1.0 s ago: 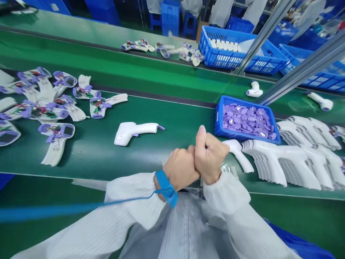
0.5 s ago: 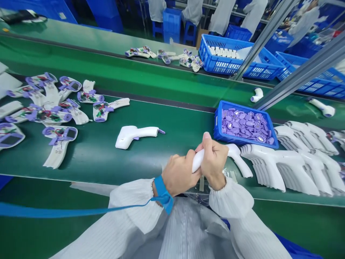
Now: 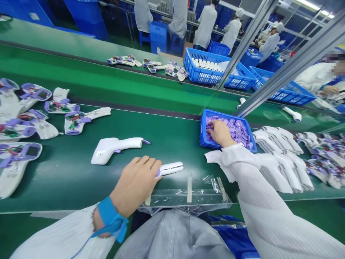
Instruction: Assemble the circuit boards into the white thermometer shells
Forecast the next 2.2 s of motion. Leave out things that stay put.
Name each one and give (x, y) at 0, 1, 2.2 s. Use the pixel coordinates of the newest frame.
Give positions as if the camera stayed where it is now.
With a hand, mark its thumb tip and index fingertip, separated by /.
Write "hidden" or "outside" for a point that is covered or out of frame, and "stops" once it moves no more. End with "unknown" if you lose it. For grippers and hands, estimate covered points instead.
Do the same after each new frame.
white and purple thermometer: (161, 171) (176, 180) (163, 176)
purple battery cover: (211, 127) (192, 154) (183, 183)
left hand: (157, 174)/(159, 167) (186, 162)/(189, 168) (157, 156)/(154, 171)
right hand: (209, 129)/(209, 126) (195, 155)/(192, 151) (168, 176)/(168, 186)

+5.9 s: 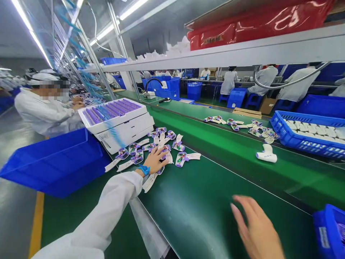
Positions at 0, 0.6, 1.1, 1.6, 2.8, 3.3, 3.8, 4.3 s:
half shell with circuit board: (186, 158) (208, 170) outside outside (243, 240) outside outside outside
half shell with circuit board: (159, 164) (177, 176) (182, 163) stops
half shell with circuit board: (164, 155) (185, 160) (190, 157) stops
left hand: (169, 159)/(169, 152) (190, 168)/(187, 163) outside outside (257, 237)/(250, 246) outside outside outside

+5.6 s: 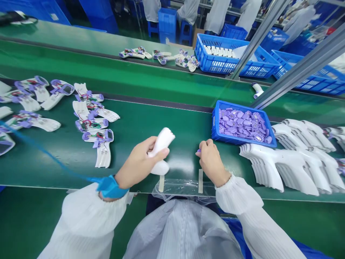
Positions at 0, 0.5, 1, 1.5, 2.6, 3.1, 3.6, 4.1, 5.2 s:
half shell with circuit board: (158, 151) (171, 159) (179, 156) (194, 154) (176, 159) (171, 156) (190, 86) stops
white cover shell: (158, 151) (168, 160) (178, 158) (194, 156) (176, 160) (171, 157) (190, 86) stops
half shell with circuit board: (101, 144) (101, 144) (101, 144) (101, 144) (101, 144) (101, 144) (101, 144) (147, 164) (180, 151)
purple battery cover: (198, 153) (205, 163) (206, 158) (202, 152) hidden hidden hidden hidden hidden
left hand: (170, 148)/(167, 146) (178, 149)/(174, 156) (184, 163)/(182, 155) (195, 163)/(193, 155) (163, 142)/(166, 156) (172, 135)/(162, 143) (99, 119)/(90, 119) (150, 165)/(145, 164) (185, 149)/(180, 149)
right hand: (202, 152)/(200, 152) (208, 158)/(200, 156) (209, 156)/(204, 154) (205, 152)/(200, 149) (182, 161)/(180, 166) (181, 150)/(182, 150) (128, 142)/(128, 145) (153, 167)/(149, 156) (242, 170)/(248, 168)

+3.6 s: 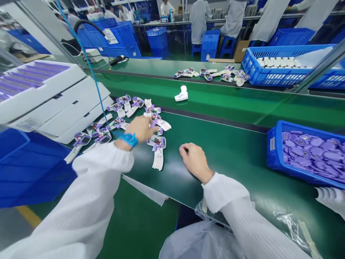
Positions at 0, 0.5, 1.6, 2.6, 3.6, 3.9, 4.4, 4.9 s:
half shell with circuit board: (157, 150) (198, 175) (232, 170) (256, 186) (260, 191) (249, 186) (252, 188) (242, 179)
white cover shell: outside outside outside (245, 190) (247, 192) (240, 186) (243, 187) (233, 181)
left hand: (161, 126)/(155, 125) (200, 177)/(194, 174) (238, 169)/(229, 167) (266, 203)/(258, 183) (265, 207)/(249, 194) (248, 195)/(245, 185) (258, 197)/(248, 189) (241, 187)/(233, 180)
right hand: (180, 149)/(178, 151) (204, 180)/(200, 168) (327, 222)/(339, 223) (268, 203)/(266, 192) (273, 190)/(261, 184) (256, 164)/(257, 187) (273, 161)/(256, 179) (280, 153)/(270, 165)

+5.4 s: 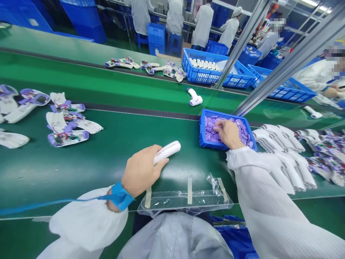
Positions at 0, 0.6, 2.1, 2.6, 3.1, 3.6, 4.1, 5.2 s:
half shell with circuit board: (163, 154) (176, 163) (176, 174) (171, 168) (175, 184) (180, 181) (175, 182) (169, 177)
white cover shell: (164, 156) (176, 166) (176, 176) (171, 170) (175, 185) (181, 182) (175, 184) (169, 179)
purple battery cover: (217, 128) (193, 162) hidden hidden hidden hidden hidden hidden
left hand: (166, 160)/(163, 155) (186, 170)/(184, 162) (174, 159)/(171, 165) (175, 143)/(168, 154) (177, 166)/(168, 173) (185, 170)/(174, 173) (174, 179)/(167, 168) (173, 151)/(165, 165)
right hand: (214, 128)/(214, 127) (197, 156)/(193, 159) (183, 171)/(180, 179) (170, 176)/(170, 180) (172, 192)/(171, 183) (176, 188)/(178, 180) (176, 187)/(176, 174) (164, 184)/(169, 178)

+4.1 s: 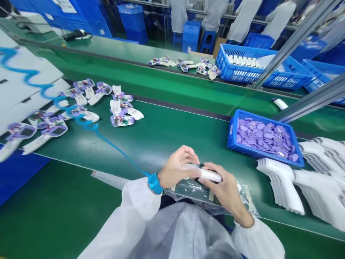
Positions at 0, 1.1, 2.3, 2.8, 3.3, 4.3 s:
half shell with circuit board: (202, 173) (195, 167) (206, 163) (221, 159) (208, 169) (216, 182)
white cover shell: (202, 174) (195, 168) (206, 164) (221, 160) (208, 170) (216, 183)
left hand: (204, 169)/(196, 158) (202, 144)/(194, 155) (206, 137)/(198, 155) (230, 165)/(230, 150) (213, 151)/(209, 159) (214, 150)/(224, 168)
right hand: (201, 178)/(202, 167) (191, 171)/(194, 169) (206, 151)/(197, 155) (232, 137)/(217, 148) (228, 151)/(208, 152) (218, 159)/(224, 181)

